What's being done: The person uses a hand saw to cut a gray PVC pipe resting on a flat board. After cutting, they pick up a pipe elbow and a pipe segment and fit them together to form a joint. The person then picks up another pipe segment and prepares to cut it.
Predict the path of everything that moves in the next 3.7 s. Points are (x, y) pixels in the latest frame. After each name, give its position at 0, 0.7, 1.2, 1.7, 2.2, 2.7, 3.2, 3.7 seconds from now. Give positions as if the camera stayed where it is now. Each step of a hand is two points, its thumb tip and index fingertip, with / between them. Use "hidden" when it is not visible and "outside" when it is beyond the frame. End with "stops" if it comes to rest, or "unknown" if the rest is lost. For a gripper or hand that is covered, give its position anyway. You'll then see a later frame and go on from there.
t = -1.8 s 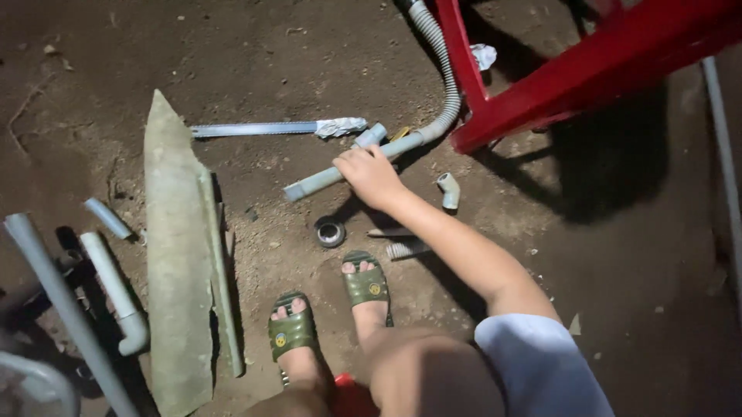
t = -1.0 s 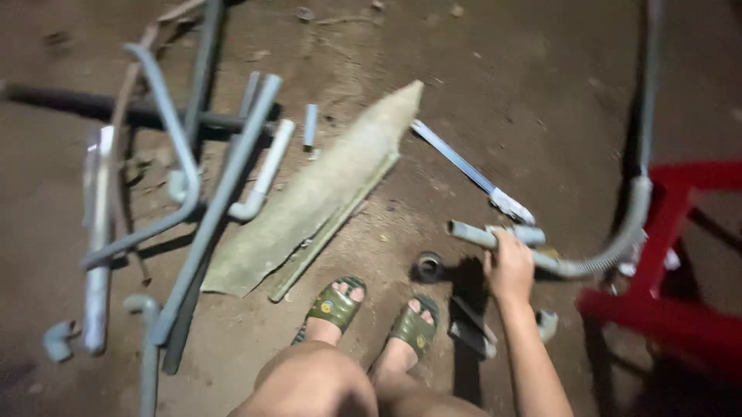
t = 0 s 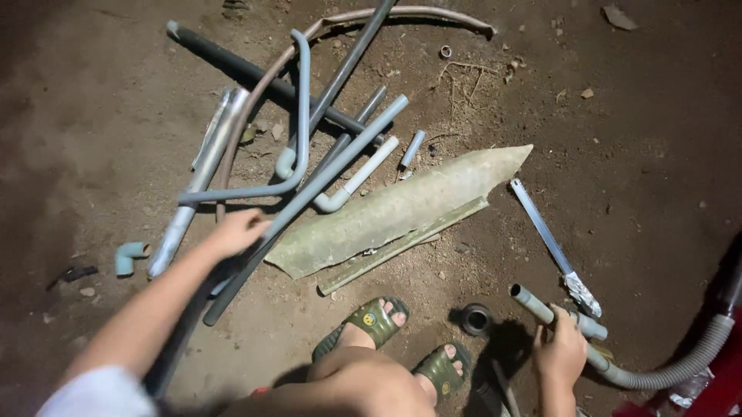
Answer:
gray pipe with corrugated hose: (610, 372) (611, 377) (617, 378) (652, 395) (649, 398) (654, 395) (646, 384) (622, 381)
long dark pipe with light elbow: (341, 75) (351, 81) (444, 147) (478, 186) (488, 191) (491, 194) (477, 186) (459, 181)
left hand: (264, 224)/(255, 228) (304, 174)/(288, 173) (432, 235)/(423, 236) (475, 300)/(458, 296) (479, 312)/(462, 305) (480, 318)/(465, 310) (464, 298)/(448, 291) (440, 283)/(425, 280)
right hand: (545, 330)/(555, 310) (538, 337)/(547, 318) (520, 341)/(531, 306) (526, 354)/(536, 321) (521, 357)/(530, 328) (530, 351)/(537, 324) (523, 341)/(526, 315) (498, 330)/(500, 312)

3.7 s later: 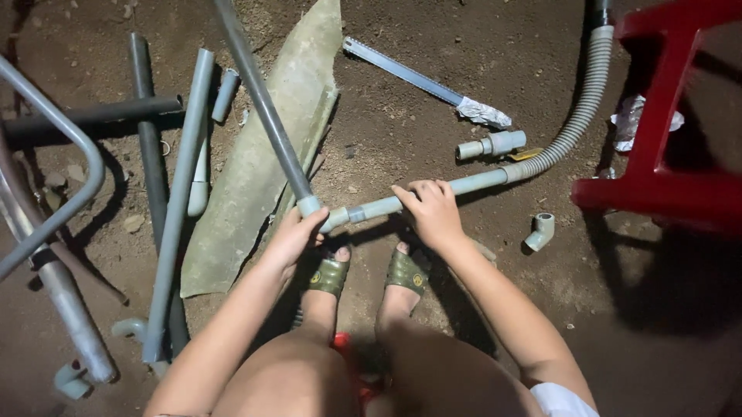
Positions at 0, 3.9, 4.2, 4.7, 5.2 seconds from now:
gray pipe with corrugated hose: (514, 173) (534, 191) (534, 191) (534, 191) (532, 171)
long dark pipe with light elbow: (260, 102) (268, 70) (268, 70) (273, 71) (264, 88)
gray PVC elbow fitting: (540, 232) (495, 188) (451, 199) (423, 205) hidden
left hand: (327, 209)/(319, 212) (204, 293)/(180, 280) (399, 235)/(404, 145) (354, 191)/(333, 178) (341, 226)/(346, 201)
right hand: (405, 205)/(396, 190) (490, 185)/(468, 172) (449, 185)/(435, 187) (392, 223)/(386, 210) (395, 219)/(391, 200)

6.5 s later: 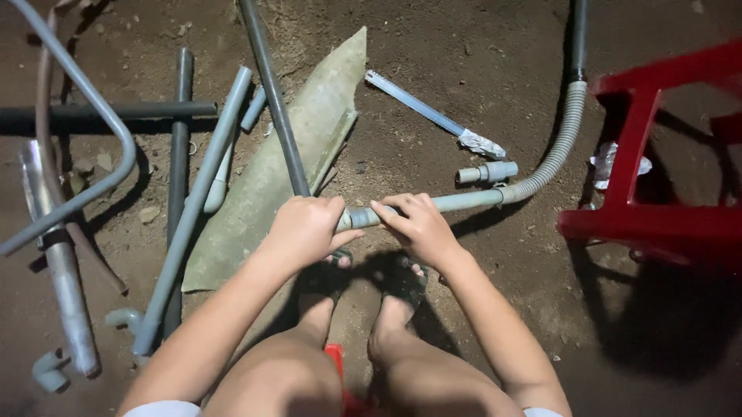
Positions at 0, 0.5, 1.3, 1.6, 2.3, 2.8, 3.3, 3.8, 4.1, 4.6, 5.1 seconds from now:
gray PVC elbow fitting: hidden hidden (344, 197) (388, 198) (406, 211) (409, 211) (462, 190) (475, 205) (478, 202) (464, 202) (465, 203)
long straight gray PVC pipe: (192, 210) (192, 210) (192, 210) (192, 210) (149, 206) (170, 233) (270, 265) (281, 262) (273, 262) (272, 254) (148, 158)
left hand: (357, 235)/(330, 219) (305, 181)/(309, 189) (321, 179)/(332, 189) (274, 195)/(270, 199) (193, 216)/(156, 191) (190, 233)/(172, 234) (264, 274)/(258, 244) (260, 272)/(261, 239) (255, 267)/(255, 232) (260, 257)/(265, 228) (150, 210)/(131, 205)
right hand: (381, 222)/(373, 207) (390, 212)/(380, 192) (352, 214)/(359, 193) (382, 207)/(393, 188) (413, 194)/(400, 196) (420, 190)/(401, 193) (473, 188)/(465, 174) (472, 205)/(475, 184) (468, 202)/(463, 193) (460, 195)/(468, 182) (488, 197)/(471, 191)

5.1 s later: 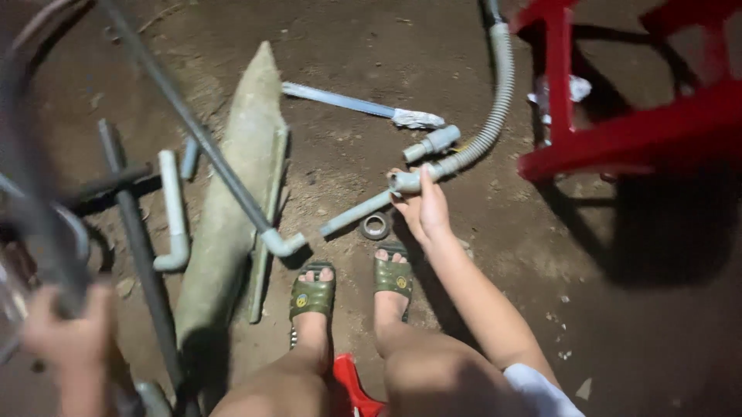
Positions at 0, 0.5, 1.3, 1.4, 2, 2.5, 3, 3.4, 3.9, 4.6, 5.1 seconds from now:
gray PVC elbow fitting: (408, 182) (353, 208) (369, 219) (369, 219) (365, 220) (364, 219) (369, 218) (371, 212) (374, 211) (377, 212) (365, 222)
long straight gray PVC pipe: (52, 243) (85, 290) (120, 270) (121, 269) (125, 267) (129, 267) (128, 271) (133, 273) (134, 270) (137, 269) (132, 277)
left hand: (94, 288)/(71, 290) outside/(13, 310) (43, 279)/(85, 275) (46, 278)/(87, 271) (61, 274)/(104, 268) (68, 272)/(106, 269) (67, 272)/(106, 274) (74, 274)/(111, 273) (66, 266)/(103, 275) (68, 265)/(107, 274) (57, 276)/(98, 282)
right hand: (427, 169)/(412, 168) (357, 208)/(354, 197) (360, 235)/(370, 208) (359, 234)/(370, 209) (355, 236)/(368, 209) (356, 233)/(369, 206) (358, 232)/(370, 206) (358, 223)/(368, 201) (363, 213)/(365, 201) (364, 208)/(352, 211) (360, 227)/(356, 215)

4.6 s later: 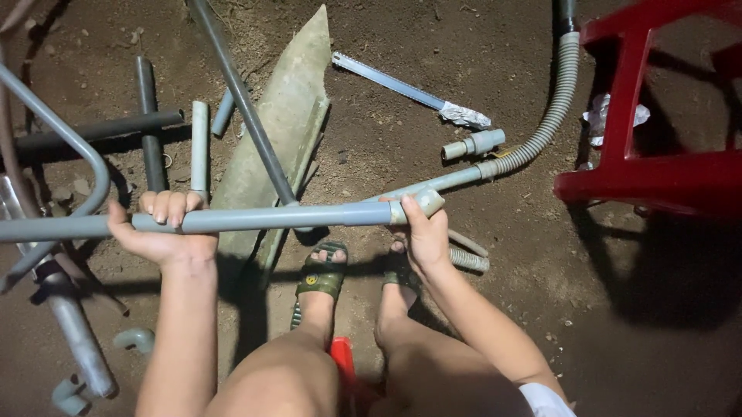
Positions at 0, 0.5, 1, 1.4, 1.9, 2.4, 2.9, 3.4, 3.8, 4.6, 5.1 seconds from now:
gray PVC elbow fitting: (417, 206) (400, 214) (400, 209) (404, 215) (419, 220) (414, 216) (412, 219) (415, 213) (429, 196) (398, 234) (398, 240)
long straight gray PVC pipe: (172, 222) (163, 229) (144, 222) (148, 220) (120, 194) stops
short weathered gray pipe with elbow: hidden hidden hidden outside outside outside (78, 390) outside hidden (293, 277) (311, 264)
left hand: (106, 207)/(142, 222) (92, 216)/(129, 229) (103, 213)/(136, 214) (151, 209)/(151, 203) (131, 219)/(141, 203) (114, 271)/(110, 283) (136, 349)/(124, 357) (82, 317)/(6, 289) (40, 241)/outside (279, 195)/(334, 197) (299, 219)/(341, 208)
right hand: (406, 200)/(390, 201) (395, 219)/(392, 205) (400, 207)/(395, 198) (403, 213)/(392, 204) (422, 213)/(411, 211) (416, 210)/(403, 214) (413, 214)/(404, 215) (418, 208)/(409, 206) (426, 198)/(434, 161) (376, 258)/(377, 201) (381, 258)/(380, 213)

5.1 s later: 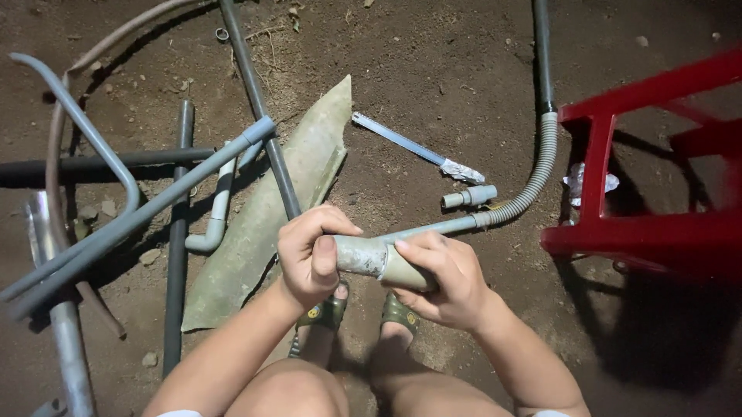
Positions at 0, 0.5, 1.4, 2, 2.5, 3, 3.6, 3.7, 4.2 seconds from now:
gray PVC elbow fitting: (406, 268) (410, 267) (434, 230) (438, 259) (440, 270) (433, 246) (422, 226) (422, 222) (418, 208)
short weathered gray pipe with elbow: (352, 255) (355, 259) (365, 242) (372, 247) (374, 255) (384, 227) (387, 214) (386, 211) (380, 207)
left hand: (327, 238)/(359, 236) (334, 247)/(365, 241) (335, 236)/(364, 229) (340, 248)/(370, 235) (336, 257)/(369, 242) (345, 221)/(375, 216) (352, 207)/(377, 205) (353, 204)/(378, 203) (350, 203)/(373, 199)
right hand: (389, 283)/(393, 243) (393, 272)/(396, 252) (439, 234)/(431, 211) (412, 280)/(441, 242) (401, 287)/(431, 254) (393, 260)/(419, 228) (394, 232)/(409, 209) (392, 227)/(407, 205) (395, 209)/(406, 201)

